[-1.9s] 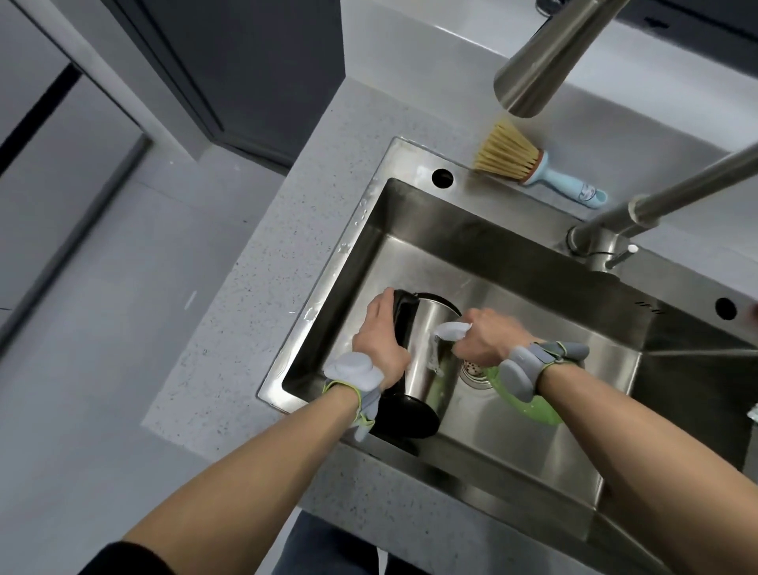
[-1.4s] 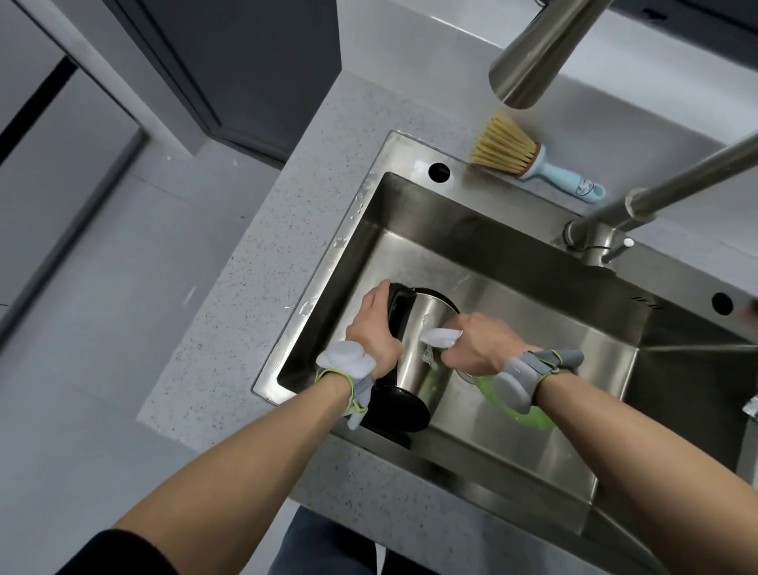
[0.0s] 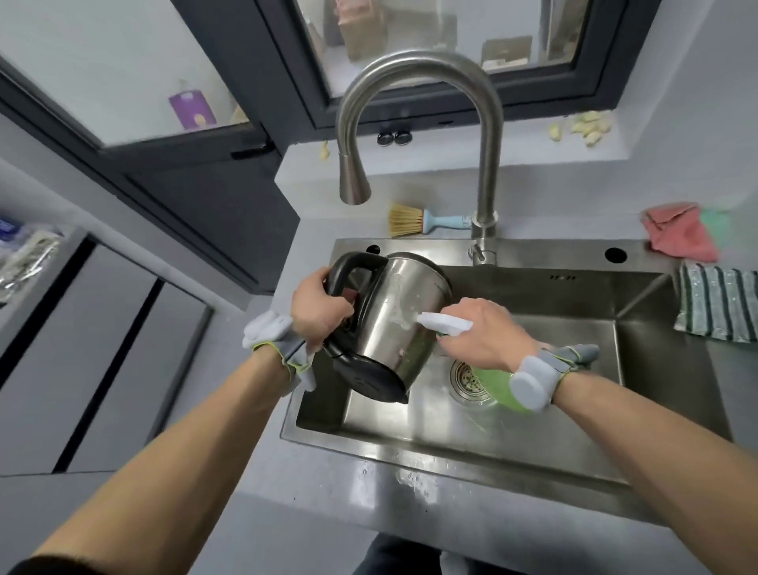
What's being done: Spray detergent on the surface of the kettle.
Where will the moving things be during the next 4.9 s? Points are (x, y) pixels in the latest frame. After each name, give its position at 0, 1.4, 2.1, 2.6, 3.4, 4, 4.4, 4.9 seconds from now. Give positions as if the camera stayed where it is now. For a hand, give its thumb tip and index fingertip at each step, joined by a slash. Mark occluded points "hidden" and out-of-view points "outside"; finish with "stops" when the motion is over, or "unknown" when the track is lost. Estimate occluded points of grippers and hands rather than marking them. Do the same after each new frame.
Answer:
stainless steel kettle with black handle: (390, 325) (411, 313) (395, 317) (379, 310) (371, 298) (373, 301) (381, 300) (387, 302)
green spray bottle: (488, 369) (518, 361) (496, 367) (456, 356) (433, 309) (465, 335) (476, 337) (491, 338)
left hand: (351, 314)/(348, 284) (353, 338)/(345, 308) (345, 343)/(342, 310) (332, 328)/(334, 291) (318, 325)/(319, 299) (315, 328)/(318, 296) (318, 327)/(322, 289) (322, 330)/(326, 293)
right hand: (446, 335)/(454, 339) (480, 325)/(477, 325) (454, 342)/(459, 344) (418, 327)/(428, 329) (433, 283)/(419, 263) (443, 310)/(427, 290) (446, 312)/(437, 311) (457, 307)/(453, 311)

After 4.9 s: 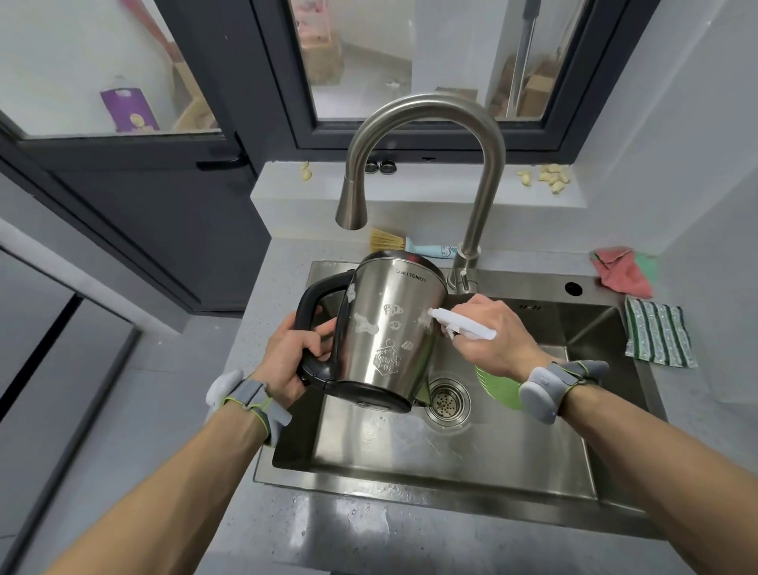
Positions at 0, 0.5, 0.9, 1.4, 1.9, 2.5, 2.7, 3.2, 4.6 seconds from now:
stainless steel kettle with black handle: (386, 330) (391, 333) (386, 334) (385, 336) (388, 336) (390, 353) (389, 356) (387, 347) (381, 343)
green spray bottle: (494, 366) (499, 361) (494, 366) (492, 384) (495, 387) (498, 372) (497, 371) (485, 370) (478, 385)
left hand: (318, 359)/(321, 319) (323, 358)/(329, 317) (319, 357)/(326, 313) (323, 358)/(326, 313) (331, 356)/(335, 307) (338, 358)/(352, 309) (343, 357)/(361, 304) (357, 343)/(372, 294) (341, 344)/(346, 317)
right hand: (459, 336)/(455, 340) (462, 324)/(468, 331) (460, 329)/(466, 334) (445, 354)/(447, 359) (448, 360)/(452, 365) (460, 336)/(463, 341) (459, 336)/(462, 340) (440, 340)/(439, 342) (430, 359)/(439, 363)

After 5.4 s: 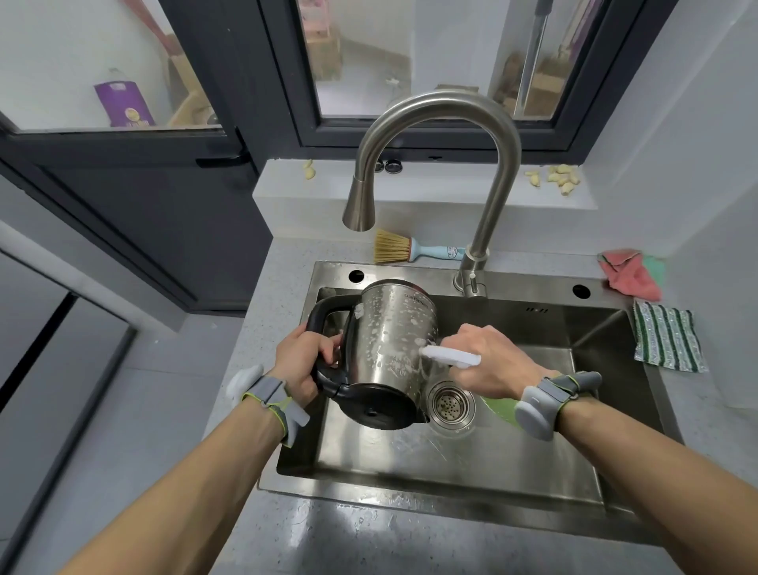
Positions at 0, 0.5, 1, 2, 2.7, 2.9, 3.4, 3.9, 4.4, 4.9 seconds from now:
stainless steel kettle with black handle: (386, 352) (394, 362) (380, 351) (381, 350) (375, 368) (379, 379) (375, 366) (395, 387) (403, 402) (403, 402)
green spray bottle: (497, 392) (490, 370) (487, 386) (492, 380) (468, 396) (450, 386) (473, 408) (474, 381) (507, 319) (517, 254)
left hand: (327, 369)/(331, 330) (364, 352)/(381, 308) (351, 346)/(366, 308) (315, 361)/(330, 332) (344, 355)/(352, 329) (365, 356)/(375, 326) (389, 396)/(408, 390) (400, 441)/(398, 436) (483, 339)/(485, 327) (473, 299)/(466, 289)
right hand: (454, 363)/(456, 369) (446, 341)/(448, 344) (426, 371)/(431, 376) (453, 345)/(461, 351) (434, 361)/(426, 354) (425, 348)/(438, 359) (450, 370)/(465, 375) (466, 359)/(474, 354) (508, 293)/(521, 298) (519, 236)/(528, 239)

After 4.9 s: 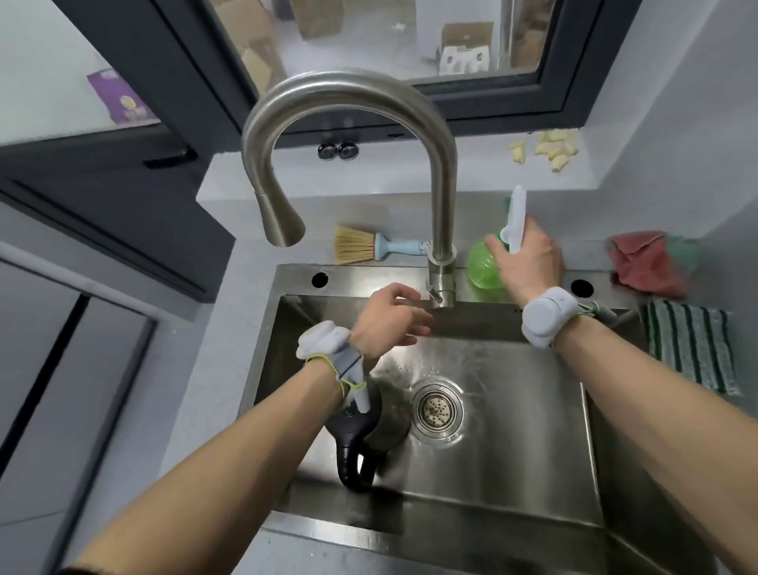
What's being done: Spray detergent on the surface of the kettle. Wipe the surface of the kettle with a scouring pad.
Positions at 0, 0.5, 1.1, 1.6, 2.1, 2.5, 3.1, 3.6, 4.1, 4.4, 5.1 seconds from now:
stainless steel kettle with black handle: (368, 422) (368, 422) (368, 422) (368, 422) (368, 422) (368, 422) (368, 422) (368, 422) (359, 404) (357, 385) (359, 378)
green and white striped scouring pad: (693, 344) (693, 344) (693, 344) (693, 344) (693, 344) (693, 344) (680, 339) (507, 366) (392, 383) (389, 367) (384, 362)
left hand: (424, 320)/(420, 305) (413, 332)/(406, 314) (389, 434)/(392, 408) (388, 458)/(395, 428) (540, 429)/(541, 400) (564, 372)/(560, 350) (548, 375)/(540, 356) (448, 385)/(448, 367) (385, 437)/(354, 363) (376, 416)/(358, 342) (366, 346)/(355, 356)
right hand: (490, 234)/(501, 237) (488, 278)/(528, 252) (425, 474)/(446, 419) (441, 506)/(452, 425) (579, 460)/(604, 400) (629, 363)/(647, 338) (638, 372)/(687, 331) (508, 392)/(520, 350) (389, 405)/(393, 373) (378, 383)/(388, 360) (382, 342)/(371, 340)

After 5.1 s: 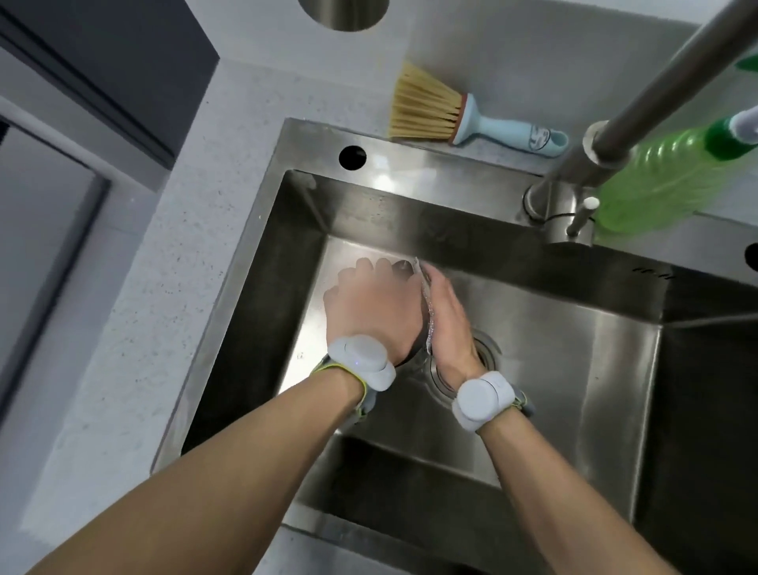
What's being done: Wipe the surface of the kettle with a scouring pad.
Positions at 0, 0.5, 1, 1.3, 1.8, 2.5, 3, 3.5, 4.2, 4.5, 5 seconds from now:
green and white striped scouring pad: (425, 302) (433, 316) (425, 290) (428, 288) (433, 308) (431, 314) (432, 309) (427, 308) (430, 312) (428, 306) (431, 314)
right hand: (434, 275)/(412, 266) (428, 274)/(403, 286) (422, 261)/(397, 271) (427, 254)/(397, 268) (418, 251)/(397, 282) (442, 284)/(424, 271) (431, 277)/(401, 269) (427, 283)/(409, 271) (436, 303)/(418, 304) (436, 296)/(420, 282) (420, 279)/(402, 288)

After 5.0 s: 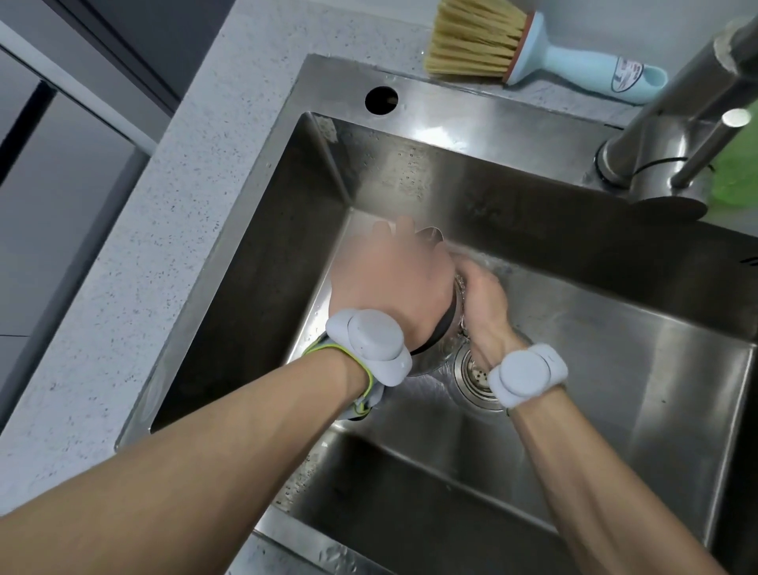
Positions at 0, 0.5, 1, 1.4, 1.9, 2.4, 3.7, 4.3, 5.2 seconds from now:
green and white striped scouring pad: (461, 301) (457, 291) (460, 300) (459, 289) (456, 300) (462, 296) (463, 295) (456, 288) (443, 249)
left hand: (440, 242)/(409, 250) (439, 242)/(407, 236) (440, 243)/(408, 234) (441, 243)/(410, 235) (442, 244)/(409, 237) (439, 243)/(409, 239) (435, 241)/(406, 243) (432, 239)/(409, 242) (430, 238)/(409, 253)
right hand: (451, 258)/(428, 266) (469, 277)/(446, 256) (448, 262)/(428, 278) (439, 239)/(422, 258) (472, 284)/(451, 257) (478, 291)/(461, 271) (472, 295)/(451, 284) (473, 284)/(457, 255) (446, 233)/(427, 261)

